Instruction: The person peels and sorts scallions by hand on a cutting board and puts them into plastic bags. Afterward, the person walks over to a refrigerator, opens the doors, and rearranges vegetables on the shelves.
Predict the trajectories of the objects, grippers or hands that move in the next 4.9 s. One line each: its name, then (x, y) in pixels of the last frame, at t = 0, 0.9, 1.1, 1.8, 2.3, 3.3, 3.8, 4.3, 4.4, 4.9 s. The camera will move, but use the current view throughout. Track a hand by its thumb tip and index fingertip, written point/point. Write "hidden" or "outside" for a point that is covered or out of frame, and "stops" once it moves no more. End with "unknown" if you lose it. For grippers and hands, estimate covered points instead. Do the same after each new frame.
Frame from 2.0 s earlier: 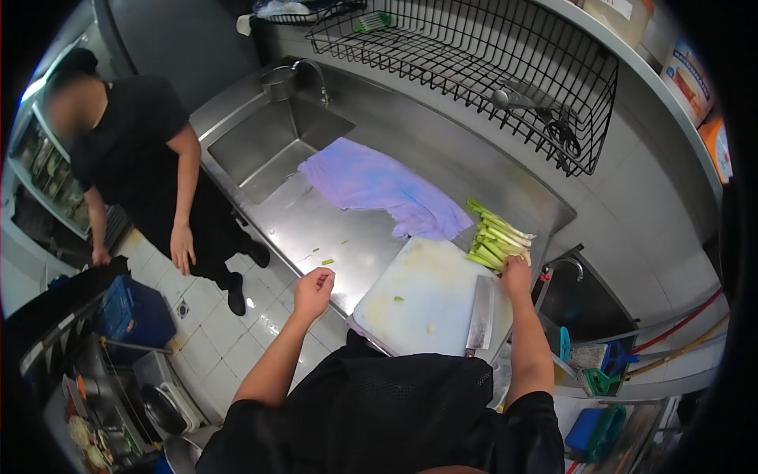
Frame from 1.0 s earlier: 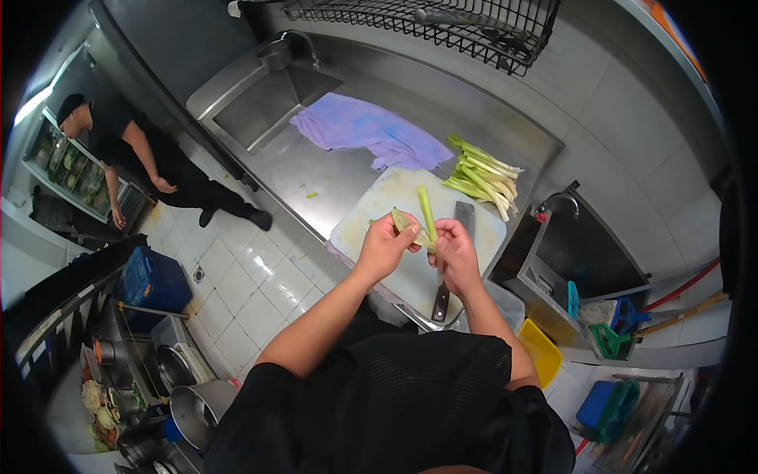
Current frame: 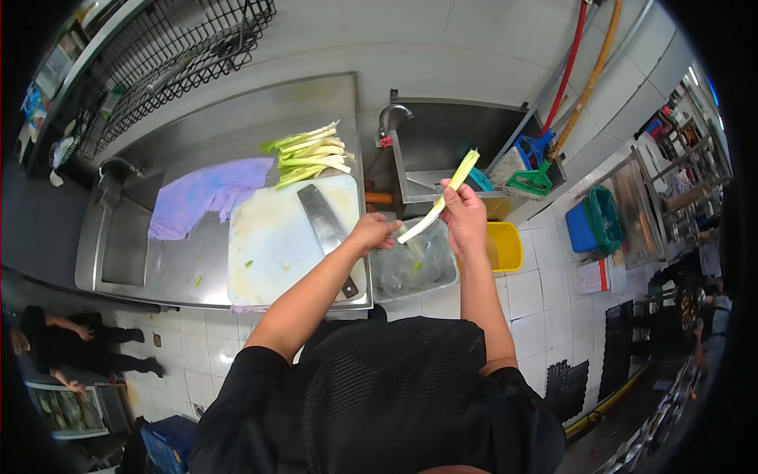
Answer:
slender scallion: (441, 204) (244, 267) (261, 253) (362, 233) (338, 227) (308, 206) (301, 207) (298, 197) stops
left hand: (399, 217)/(395, 222) (261, 266)/(259, 268) (282, 256)/(274, 251) (377, 233)/(379, 231) (335, 236)/(341, 242) (311, 231)/(297, 223) (302, 225)/(288, 211) (302, 218)/(288, 206) (306, 216)/(291, 204) (305, 212)/(295, 199)
right hand: (446, 186)/(442, 179) (267, 268)/(261, 260) (290, 249)/(283, 241) (412, 221)/(409, 213) (344, 201)/(339, 198) (325, 208)/(317, 201) (302, 218)/(301, 214) (301, 217)/(300, 214) (304, 212)/(304, 211) (312, 204)/(311, 204)

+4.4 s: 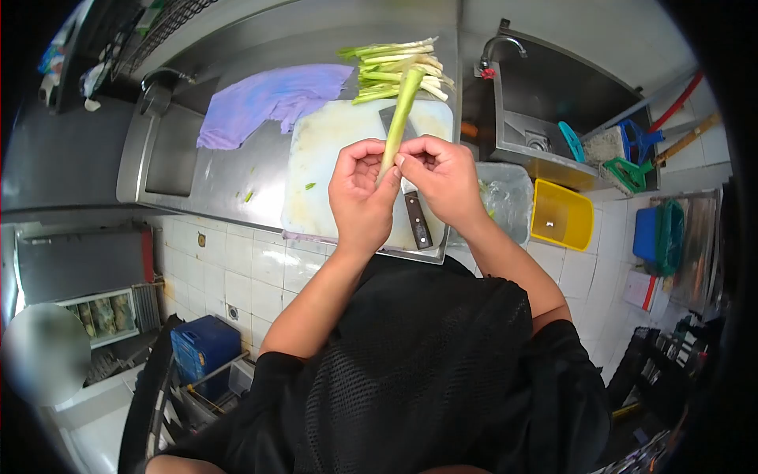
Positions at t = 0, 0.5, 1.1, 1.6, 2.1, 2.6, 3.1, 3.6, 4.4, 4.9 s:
slender scallion: (397, 130) (394, 131) (378, 145) (406, 146) (383, 129) (393, 124) (434, 129) (478, 136) (429, 125) (430, 121)
left hand: (400, 162)/(382, 142) (399, 155)/(386, 134) (386, 172)/(368, 146) (413, 184)/(394, 147) (369, 116)/(376, 110) (381, 112)/(382, 105) (417, 112)/(419, 106) (472, 115)/(471, 109) (425, 117)/(425, 109) (419, 105)/(425, 94)
right hand: (398, 155)/(397, 153) (409, 145)/(407, 144) (392, 176)/(399, 175) (419, 171)/(418, 158) (453, 208)/(455, 207) (460, 195)/(464, 189) (507, 177)/(504, 171) (511, 201)/(511, 195) (473, 184)/(475, 181) (481, 159)/(474, 163)

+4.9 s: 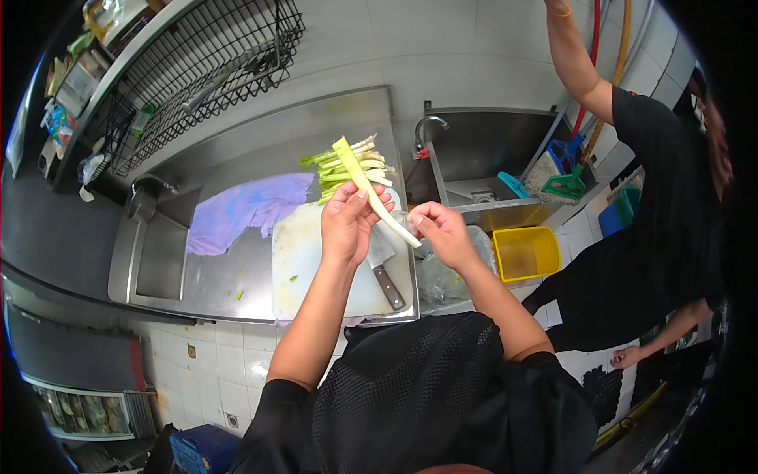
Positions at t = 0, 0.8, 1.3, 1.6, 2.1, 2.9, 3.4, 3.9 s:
slender scallion: (371, 196) (401, 227) (326, 255) (326, 263) (332, 277) stops
curved green and white scallion: hidden hidden hidden hidden hidden (276, 226) (278, 224) (333, 231)
mostly white scallion: hidden hidden hidden hidden hidden (281, 232) (278, 236) (334, 239)
left hand: (362, 186)/(365, 178) (399, 214)/(405, 210) (327, 261)/(326, 254) (322, 266)/(320, 254) (327, 200)/(324, 191) (248, 246)/(250, 240) (260, 246)/(267, 240) (317, 251)/(325, 243)
right hand: (414, 213)/(411, 218) (468, 185)/(472, 185) (457, 243)/(455, 238) (448, 248)/(448, 240) (437, 258)/(440, 250) (284, 223)/(291, 214) (301, 216)/(303, 216) (347, 210)/(353, 217)

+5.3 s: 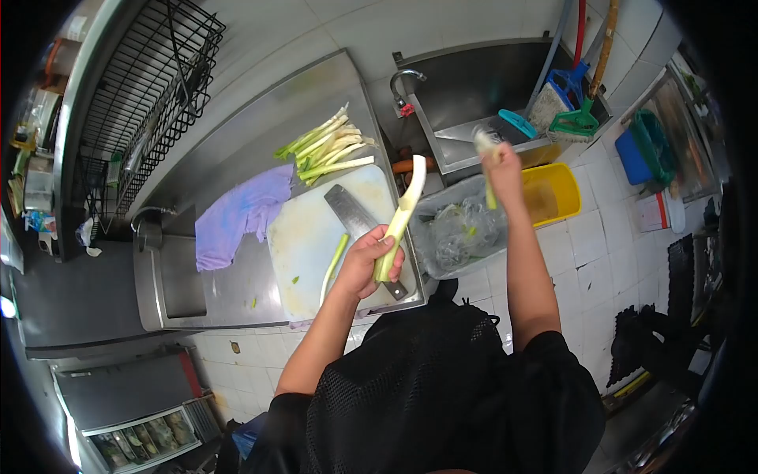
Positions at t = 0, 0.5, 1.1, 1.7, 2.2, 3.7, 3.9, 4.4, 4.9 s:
curved green and white scallion: (403, 216) (417, 207) (424, 224) (422, 219) (381, 222) (293, 257) stops
mostly white scallion: (398, 228) (421, 218) (428, 232) (437, 234) (398, 223) (315, 256) stops
long pale scallion: hidden hidden hidden hidden hidden (353, 188) (383, 180) (441, 176) (487, 216)
left hand: (392, 235)/(397, 235) (421, 236)/(416, 230) (422, 254)/(417, 249) (421, 257)/(418, 250) (378, 254)/(375, 243) (337, 245)/(335, 216) (369, 243)/(362, 213) (439, 240)/(428, 208) (464, 257)/(482, 243)
right hand: (479, 150)/(489, 156) (422, 205)/(429, 192) (457, 172)/(465, 151) (469, 170)/(476, 164) (456, 183)/(447, 182) (340, 221)/(338, 206) (373, 213)/(368, 198) (438, 204)/(432, 191) (548, 111)/(544, 110)

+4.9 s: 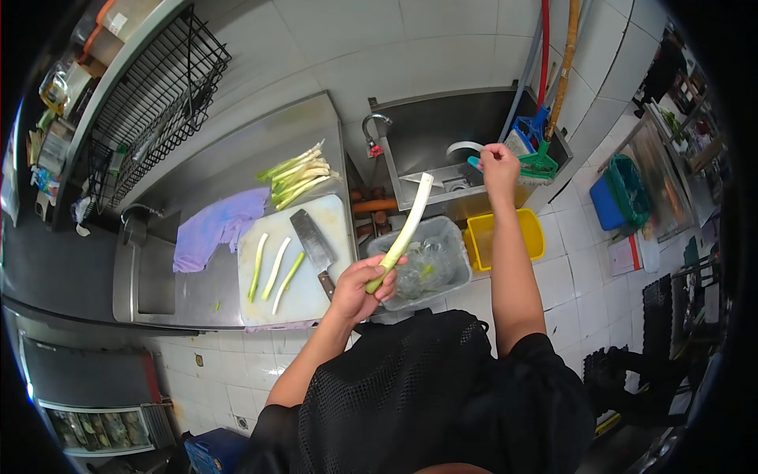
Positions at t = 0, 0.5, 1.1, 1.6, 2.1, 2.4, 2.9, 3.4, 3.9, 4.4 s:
long pale scallion: (406, 233) (403, 228) (402, 224) (379, 228) (372, 224) (356, 221) (276, 267) (280, 274) stops
long curved scallion: hidden hidden hidden hidden hidden hidden hidden hidden (342, 203) (351, 215)
left hand: (380, 265)/(402, 257) (384, 261)/(397, 251) (374, 263)/(378, 237) (358, 261)/(357, 239) (354, 255)/(351, 236) (333, 253)/(341, 241) (258, 280)/(259, 269) (291, 177)/(289, 170) (333, 234)/(331, 223) (307, 192)/(295, 164)
right hand: (484, 148)/(481, 147) (420, 207)/(408, 201) (407, 205)/(403, 202) (429, 203)/(433, 190) (367, 222)/(368, 228) (368, 202)/(365, 206) (405, 197)/(410, 198) (392, 255)/(399, 248) (337, 196)/(342, 196) (370, 229)/(366, 222)

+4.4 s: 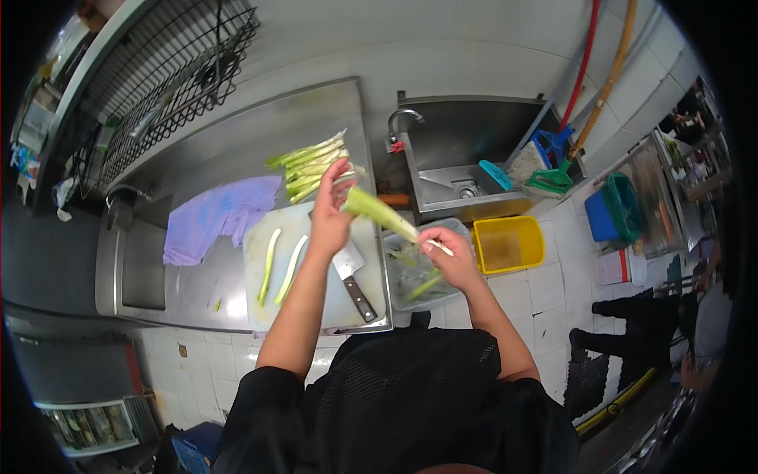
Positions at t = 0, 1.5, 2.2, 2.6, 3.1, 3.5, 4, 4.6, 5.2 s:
long curved scallion: (398, 223) (362, 237) (282, 267) (283, 275) stops
thick scallion: hidden hidden hidden hidden (342, 189) (373, 232) (414, 232) (424, 236) (376, 231)
left hand: (362, 195)/(348, 162) (332, 267)/(329, 256) (261, 285)/(259, 279) (296, 175)/(295, 164) (311, 205)/(304, 192) (337, 253)/(334, 243) (401, 264)/(402, 259) (406, 263)/(397, 254) (365, 261)/(378, 264)
right hand: (424, 241)/(419, 232) (417, 217)/(416, 205) (418, 230)/(423, 225) (424, 254)/(428, 246) (371, 234)/(374, 226) (364, 234)/(362, 233) (457, 219)/(458, 221) (467, 220)/(464, 222) (469, 214)/(470, 224)

